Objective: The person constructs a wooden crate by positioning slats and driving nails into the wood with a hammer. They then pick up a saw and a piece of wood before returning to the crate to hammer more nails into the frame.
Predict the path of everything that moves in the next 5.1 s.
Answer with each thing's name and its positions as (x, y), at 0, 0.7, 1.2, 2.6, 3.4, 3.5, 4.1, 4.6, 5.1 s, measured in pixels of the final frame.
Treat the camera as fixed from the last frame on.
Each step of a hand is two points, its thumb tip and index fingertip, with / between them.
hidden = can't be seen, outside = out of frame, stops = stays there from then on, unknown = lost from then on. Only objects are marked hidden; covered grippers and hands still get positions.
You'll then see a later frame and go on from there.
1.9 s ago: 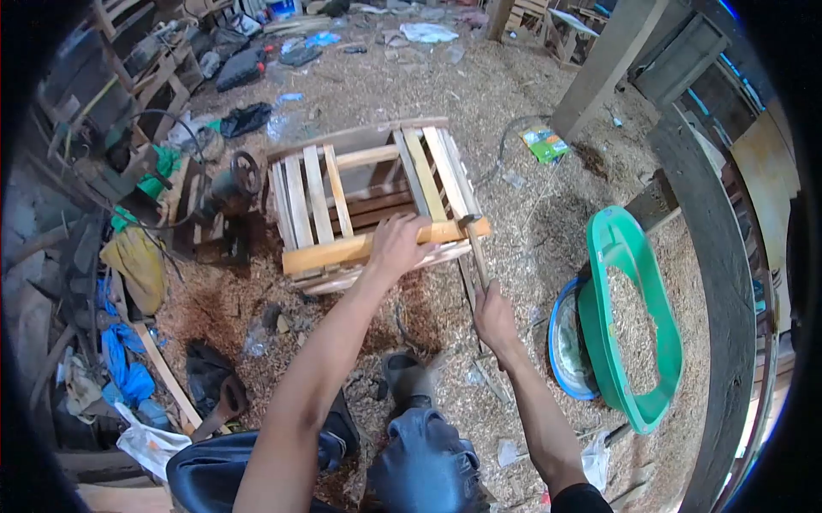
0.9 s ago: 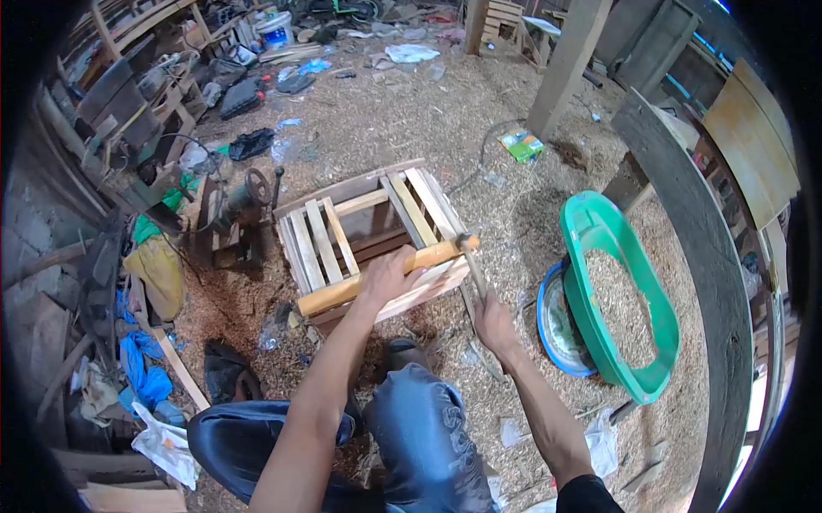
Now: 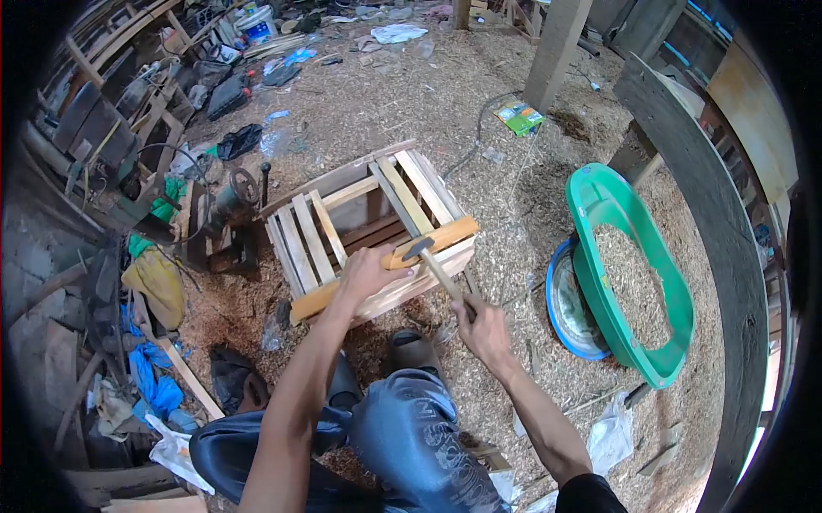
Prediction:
wooden-handled hammer: (444, 281) (456, 270) (469, 270) (459, 232) (463, 195) (469, 227) (425, 224) (425, 220) (428, 292)
right hand: (460, 304)/(463, 303) (464, 289)/(466, 295) (472, 287)/(481, 291) (468, 232)/(463, 222) (474, 211)/(466, 202) (478, 230)/(470, 223) (430, 242)/(443, 235) (430, 240)/(443, 236) (448, 316)/(449, 299)

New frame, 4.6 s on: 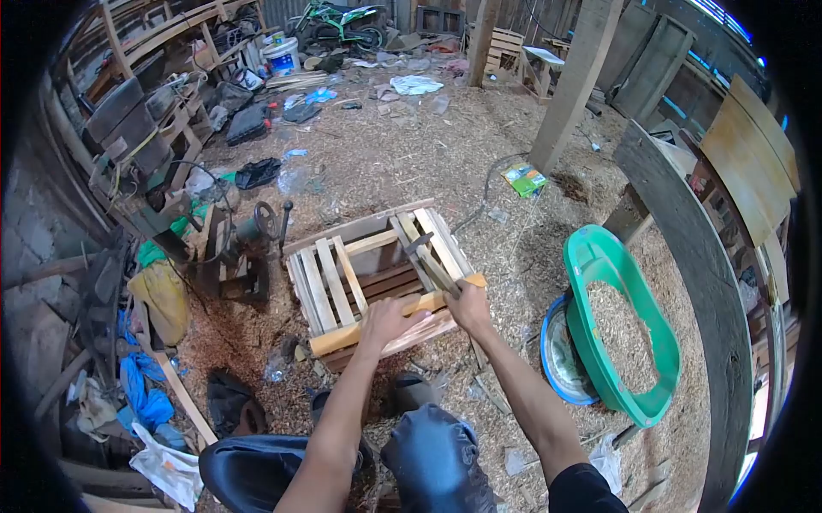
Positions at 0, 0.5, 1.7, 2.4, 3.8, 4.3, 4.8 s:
wooden-handled hammer: (441, 274) (440, 338) (446, 334) (491, 326) (481, 317) (483, 304) (484, 285)
left hand: (429, 315)/(415, 299) (420, 325)/(402, 305) (412, 332)/(386, 312) (412, 327)/(388, 308) (407, 333)/(385, 313) stops
right hand: (444, 292)/(455, 289) (456, 360)/(458, 345) (446, 358)/(446, 353) (486, 329)/(483, 335) (481, 330)/(490, 334) (487, 324)/(496, 328) (486, 294)/(492, 283)

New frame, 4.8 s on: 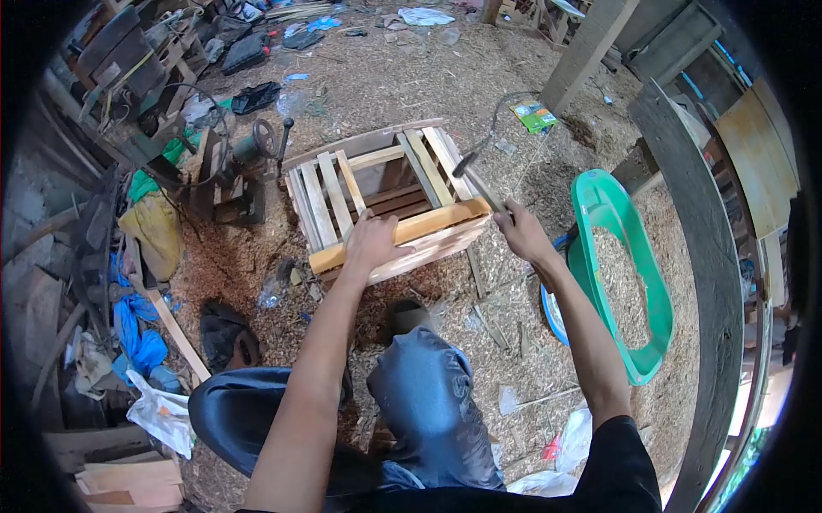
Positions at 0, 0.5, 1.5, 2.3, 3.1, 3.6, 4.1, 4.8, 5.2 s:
wooden-handled hammer: (496, 205) (486, 239) (476, 250) (476, 259) (480, 257) (476, 262) (476, 262) (489, 268) (499, 241)
right hand: (497, 215)/(503, 205) (490, 261)/(497, 239) (484, 281)/(489, 247) (482, 297)/(490, 262) (484, 285)/(491, 258) (478, 295)/(486, 267) (475, 292)/(486, 267) (492, 288)/(492, 280) (499, 268)/(504, 255)

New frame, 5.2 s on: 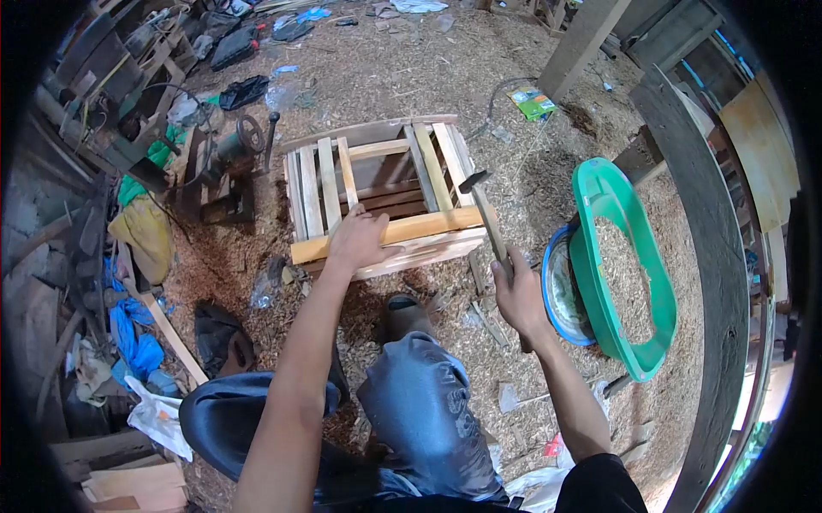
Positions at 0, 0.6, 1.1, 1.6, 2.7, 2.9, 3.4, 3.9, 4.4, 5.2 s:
wooden-handled hammer: (496, 237) (496, 241) (475, 250) (469, 252) (468, 255) (469, 256) (495, 244) (488, 262) (481, 253) (483, 243)
left hand: (402, 252)/(379, 225) (402, 253)/(379, 227) (446, 247)/(432, 190) (448, 244)/(433, 185) (446, 243)/(434, 187) (448, 243)/(433, 186) (438, 246)/(418, 220) stops
right hand: (496, 267)/(502, 253) (502, 258)/(507, 260) (473, 274)/(482, 275) (470, 277)/(478, 278) (468, 289)/(476, 289) (468, 284)/(475, 283) (499, 264)/(502, 265) (490, 280)/(499, 286) (487, 272)/(497, 277) (488, 266)/(498, 270)

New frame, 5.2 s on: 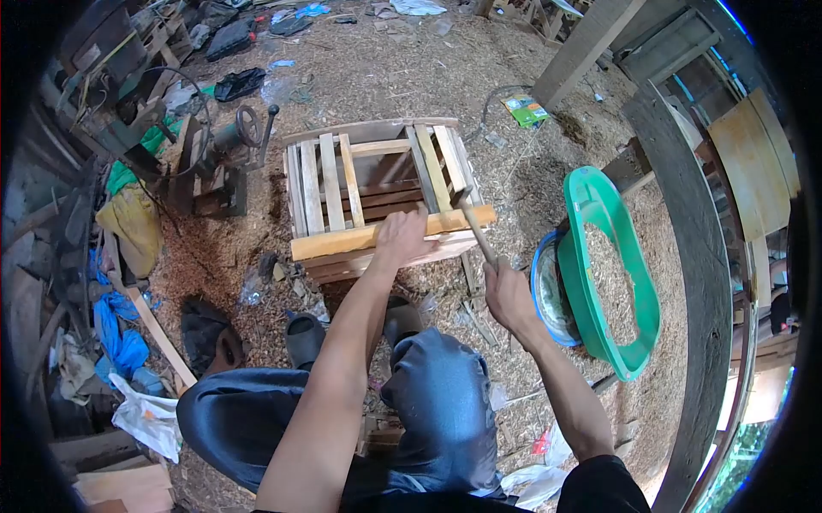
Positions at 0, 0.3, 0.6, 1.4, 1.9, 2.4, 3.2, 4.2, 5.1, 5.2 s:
wooden-handled hammer: (484, 244) (479, 257) (491, 213) (487, 315) (480, 249) (476, 252) (474, 258) (479, 245) (476, 261) (475, 262)
left hand: (440, 245)/(416, 216) (439, 244)/(416, 219) (437, 245)/(418, 206) (450, 242)/(418, 222) (455, 236)/(422, 220) (455, 233)/(426, 217) stops
right hand: (489, 266)/(498, 270) (482, 276)/(492, 279) (497, 230)/(502, 230) (490, 330)/(491, 332) (476, 269)/(484, 257) (476, 277)/(485, 262) (477, 285)/(482, 275) (480, 265)/(487, 260) (474, 283)/(483, 282) (475, 283)/(482, 283)

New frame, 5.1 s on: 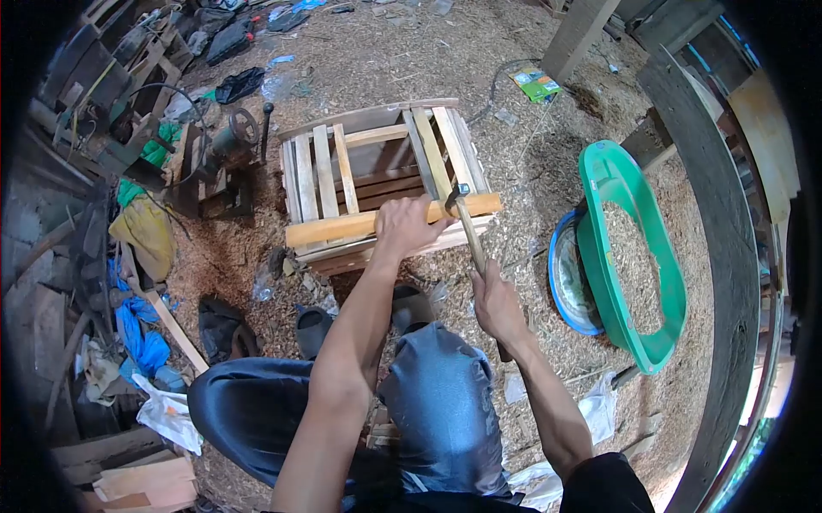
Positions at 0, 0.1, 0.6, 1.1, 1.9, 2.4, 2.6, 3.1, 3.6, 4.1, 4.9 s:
wooden-handled hammer: (477, 250) (476, 252) (501, 234) (488, 237) (482, 233) (473, 251) (470, 228) (443, 255) (439, 255) (443, 255) (480, 238)
left hand: (452, 221)/(431, 203) (451, 221)/(428, 205) (457, 223)/(426, 203) (444, 230)/(420, 202) (444, 228)/(420, 204) (444, 230)/(421, 204) (445, 230)/(420, 205) (420, 234)/(400, 206) (423, 234)/(399, 204) (425, 232)/(399, 207) (459, 226)/(420, 203)
right hand: (475, 275)/(485, 273) (475, 275)/(484, 274) (509, 261)/(512, 255) (486, 268)/(496, 266) (481, 266)/(493, 265) (480, 273)/(490, 273) (476, 262)/(489, 261) (453, 284)/(461, 280) (452, 282)/(453, 276) (455, 282)/(457, 275) (479, 260)/(491, 243)

